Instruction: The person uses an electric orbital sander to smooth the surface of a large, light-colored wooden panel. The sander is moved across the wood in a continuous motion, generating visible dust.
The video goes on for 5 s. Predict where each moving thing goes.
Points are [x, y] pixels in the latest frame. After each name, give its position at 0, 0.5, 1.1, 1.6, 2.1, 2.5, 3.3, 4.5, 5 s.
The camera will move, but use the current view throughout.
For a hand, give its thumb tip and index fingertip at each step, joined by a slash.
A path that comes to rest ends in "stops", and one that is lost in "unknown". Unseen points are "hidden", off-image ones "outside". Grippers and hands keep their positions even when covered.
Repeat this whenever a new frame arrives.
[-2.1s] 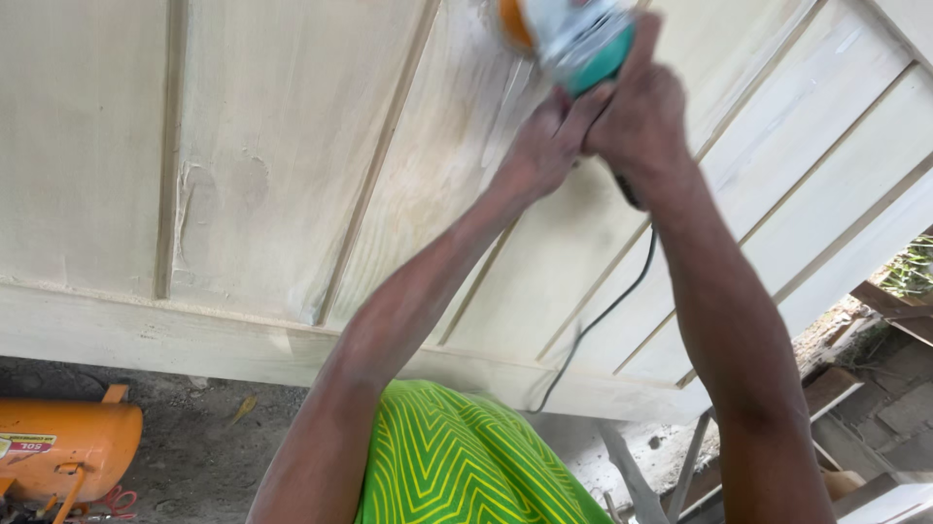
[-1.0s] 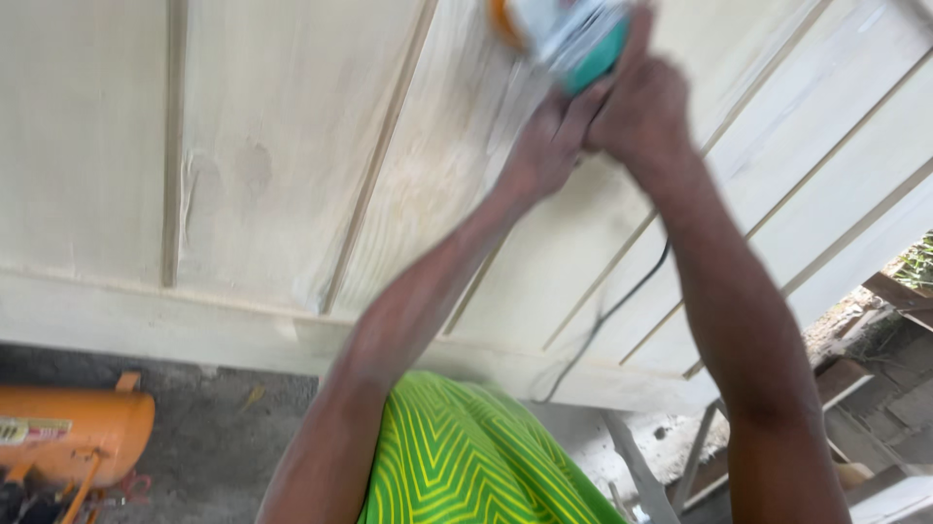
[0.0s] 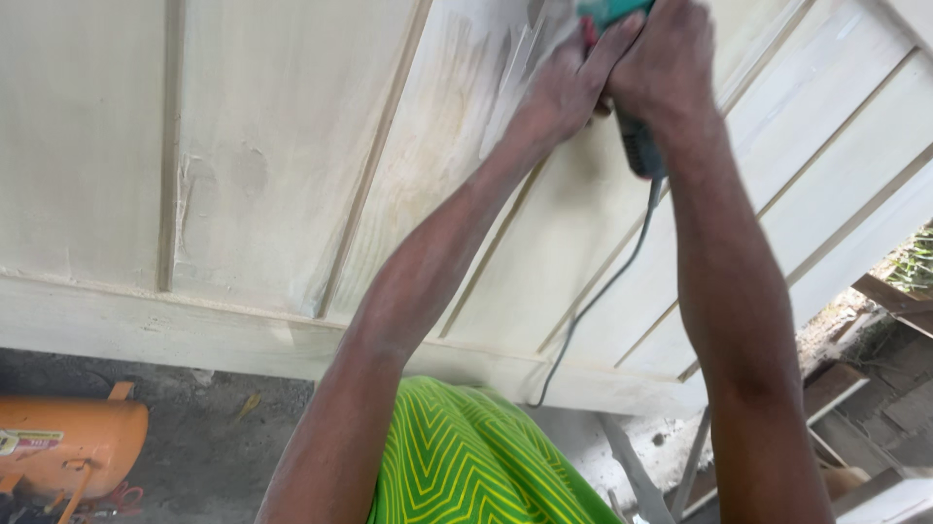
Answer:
teal and silver electric sander with orange disc: [612, 15] [514, 69] [576, 10] [532, 63] outside outside outside [543, 249] [650, 60]
left hand: [633, 23]/[616, 62] [525, 100]/[537, 113] [573, 40]/[579, 68] [539, 98]/[547, 112] outside outside outside [560, 271]/[558, 258] [668, 67]/[648, 94]
right hand: [606, 48]/outside [521, 105]/[552, 29] [552, 49]/[604, 7] [534, 103]/[574, 26] outside outside outside [552, 272]/[570, 218] [655, 62]/[681, 42]

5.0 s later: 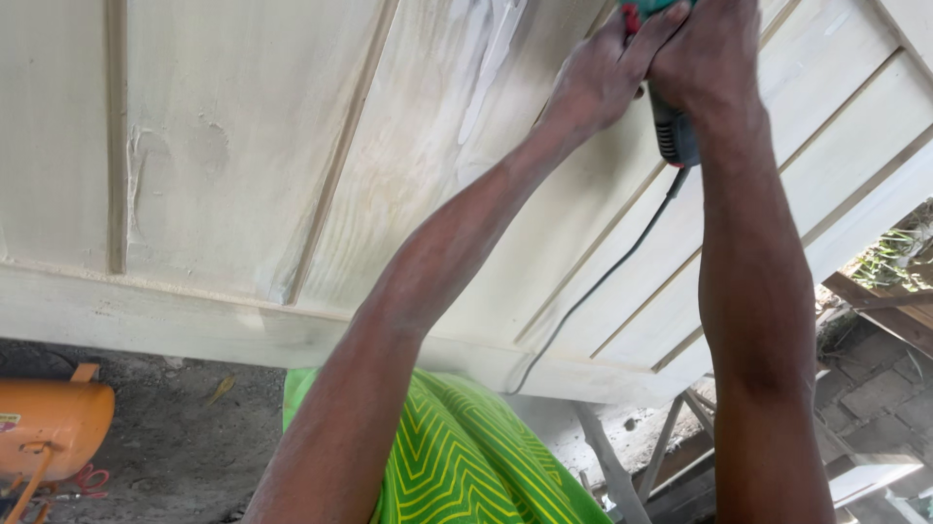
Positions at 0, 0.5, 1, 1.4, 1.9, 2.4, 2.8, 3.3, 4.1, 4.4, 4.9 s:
teal and silver electric sander with orange disc: [653, 12] [542, 182] [479, 232] [513, 126] [352, 230] [369, 195] [503, 134] [648, 1] [577, 32] [608, 1] [477, 170]
left hand: [673, 16]/[646, 54] [539, 213]/[530, 197] [489, 260]/[489, 253] [505, 165]/[512, 150] [370, 251]/[387, 252] [379, 222]/[400, 219] [503, 167]/[506, 168] outside/[625, 36] [571, 63]/[566, 74] [615, 0]/[601, 32] [477, 202]/[480, 205]
right hand: [657, 15]/outside [532, 205]/[572, 160] [489, 257]/[507, 207] [497, 154]/[540, 108] [370, 261]/[367, 203] [386, 223]/[398, 160] [504, 162]/[532, 109] [643, 19]/outside [558, 62]/[617, 9] [587, 8]/[615, 0] [482, 197]/[514, 142]

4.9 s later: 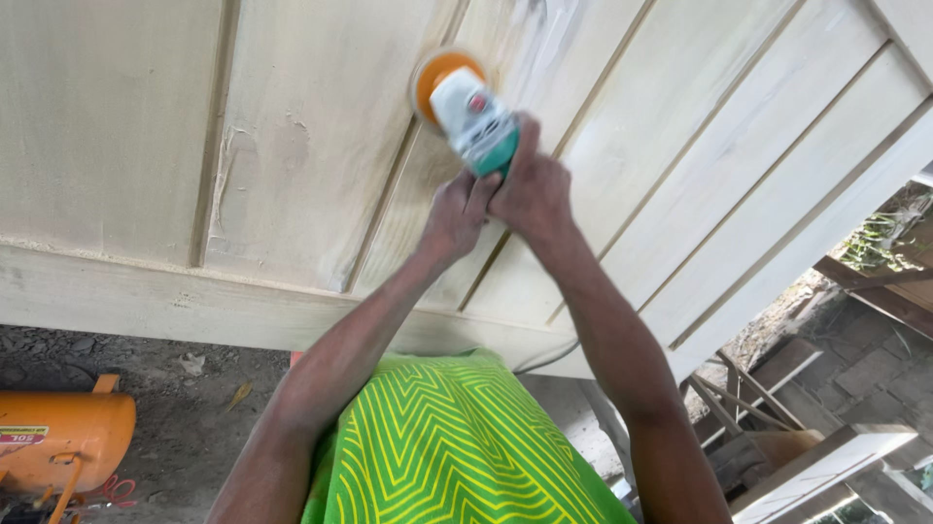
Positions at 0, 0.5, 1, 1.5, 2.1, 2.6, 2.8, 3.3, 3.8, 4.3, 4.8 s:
teal and silver electric sander with orange disc: [490, 144] [538, 78] [532, 90] [430, 266] [397, 262] [340, 236] [329, 228] [421, 257] [358, 208] [435, 243] [319, 165]
left hand: [494, 172]/[493, 181] [533, 107]/[529, 119] [527, 121]/[525, 141] [436, 291]/[437, 272] [411, 290]/[415, 275] [357, 259]/[369, 249] [346, 253]/[361, 245] [428, 286]/[426, 277] [374, 234]/[382, 229] [443, 274]/[433, 268] [338, 188]/[353, 192]
right hand: [495, 172]/[524, 113] [533, 103]/[570, 48] [521, 116]/[564, 71] [435, 281]/[455, 235] [397, 282]/[414, 231] [353, 262]/[357, 205] [347, 252]/[345, 198] [408, 279]/[434, 231] [368, 233]/[375, 179] [417, 265]/[447, 219] [346, 190]/[343, 137]

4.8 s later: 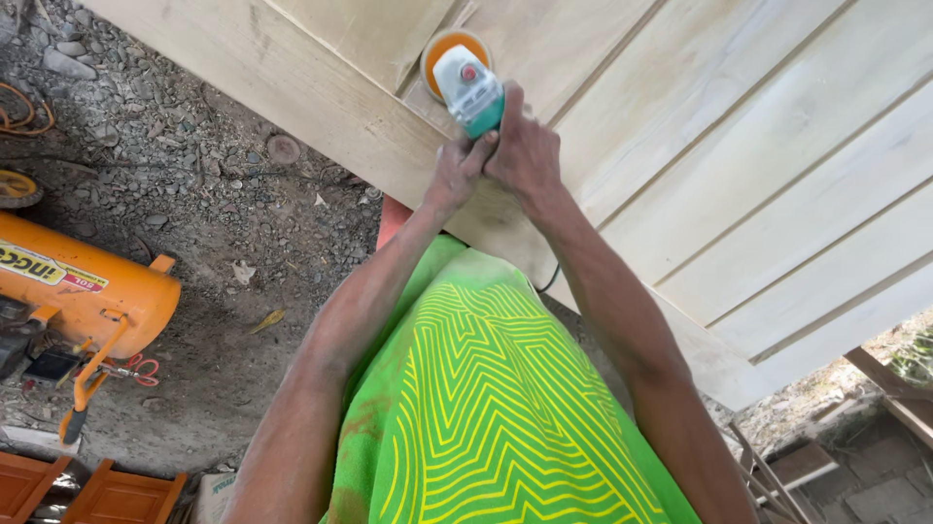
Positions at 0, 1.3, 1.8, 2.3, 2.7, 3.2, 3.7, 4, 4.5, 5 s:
teal and silver electric sander with orange disc: [480, 106] [581, 106] [500, 171] [563, 115] [580, 114] [508, 164] [507, 170] [557, 137] [655, 87] [505, 181]
left hand: [492, 133]/[492, 143] [583, 137]/[568, 138] [511, 200]/[500, 203] [571, 146]/[550, 157] [581, 142]/[566, 152] [513, 193]/[500, 201] [514, 198]/[502, 204] [561, 167]/[546, 171] [656, 110]/[617, 133] [516, 212]/[505, 218]
right hand: [493, 138]/[517, 87] [563, 132]/[609, 96] [505, 194]/[535, 148] [563, 138]/[598, 95] [577, 139]/[617, 100] [516, 183]/[546, 139] [510, 192]/[544, 147] [553, 162]/[593, 123] [642, 110]/[700, 84] [517, 210]/[545, 160]

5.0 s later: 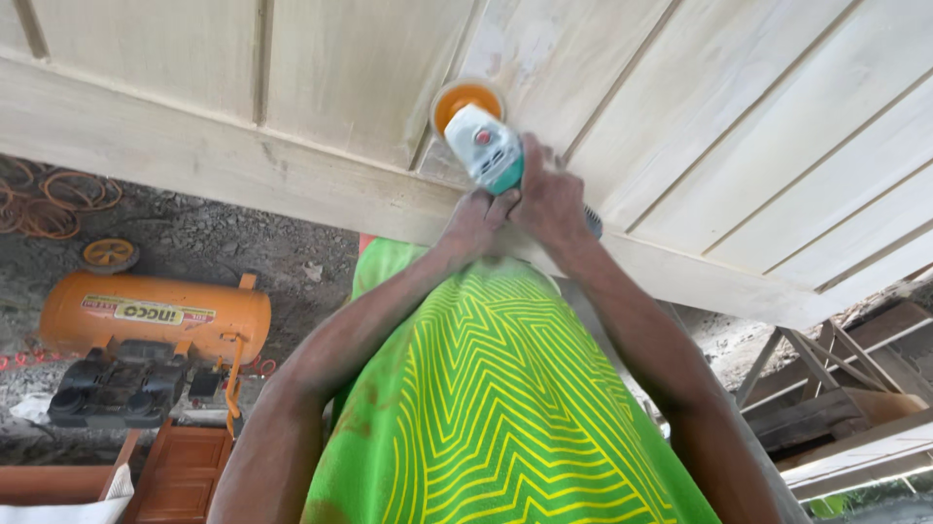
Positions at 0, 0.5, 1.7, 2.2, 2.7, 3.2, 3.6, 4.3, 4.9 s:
teal and silver electric sander with orange disc: [496, 164] [513, 152] [503, 182] [506, 178] [502, 175] [526, 141] [541, 115] [581, 81] outside
left hand: [513, 196]/[507, 201] [534, 175]/[525, 178] [519, 207]/[517, 191] [519, 208]/[513, 199] [518, 204]/[509, 201] [534, 174]/[522, 180] [551, 147]/[530, 154] [581, 121]/[559, 131] [681, 3]/[658, 18]
right hand: [514, 192]/[531, 133] [523, 179]/[543, 117] [516, 205]/[527, 150] [519, 202]/[537, 142] [515, 199]/[528, 143] [527, 171]/[553, 110] [541, 146]/[568, 82] [580, 115]/[620, 57] [675, 6]/outside

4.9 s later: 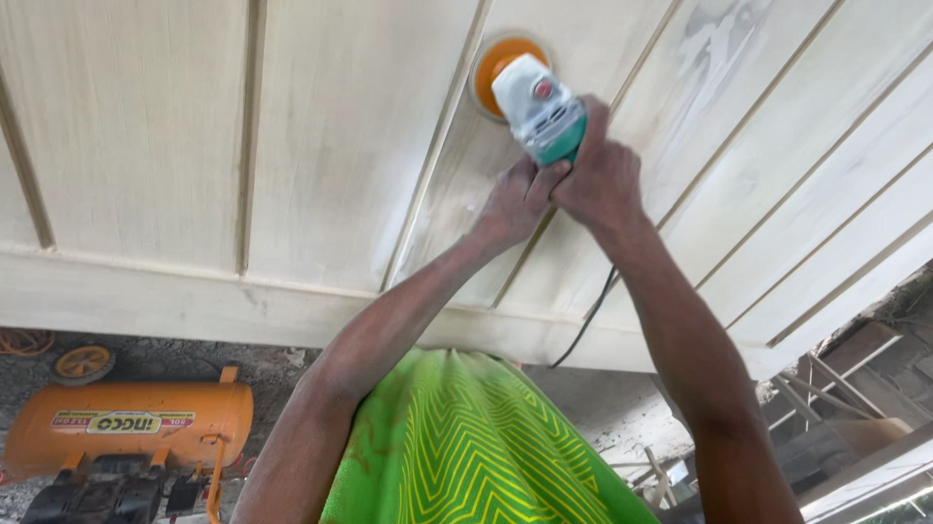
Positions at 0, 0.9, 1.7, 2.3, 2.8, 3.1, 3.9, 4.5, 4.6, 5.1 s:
teal and silver electric sander with orange disc: [554, 130] [638, 2] [511, 239] outside [554, 179] [628, 75] [529, 257] [489, 319] [487, 319] [533, 129]
left hand: [561, 161]/[552, 159] [644, 27]/[618, 55] [525, 265]/[523, 254] outside [563, 203]/[559, 205] [639, 100]/[617, 110] [538, 281]/[529, 276] [496, 350]/[483, 337] [495, 347]/[486, 331] [543, 167]/[540, 150]
right hand: [559, 159]/[587, 97] [635, 23]/outside [525, 262]/[543, 205] outside [567, 201]/[590, 138] [622, 103]/[671, 41] [535, 279]/[560, 231] [492, 344]/[516, 305] [492, 344]/[516, 304] [526, 165]/[569, 110]

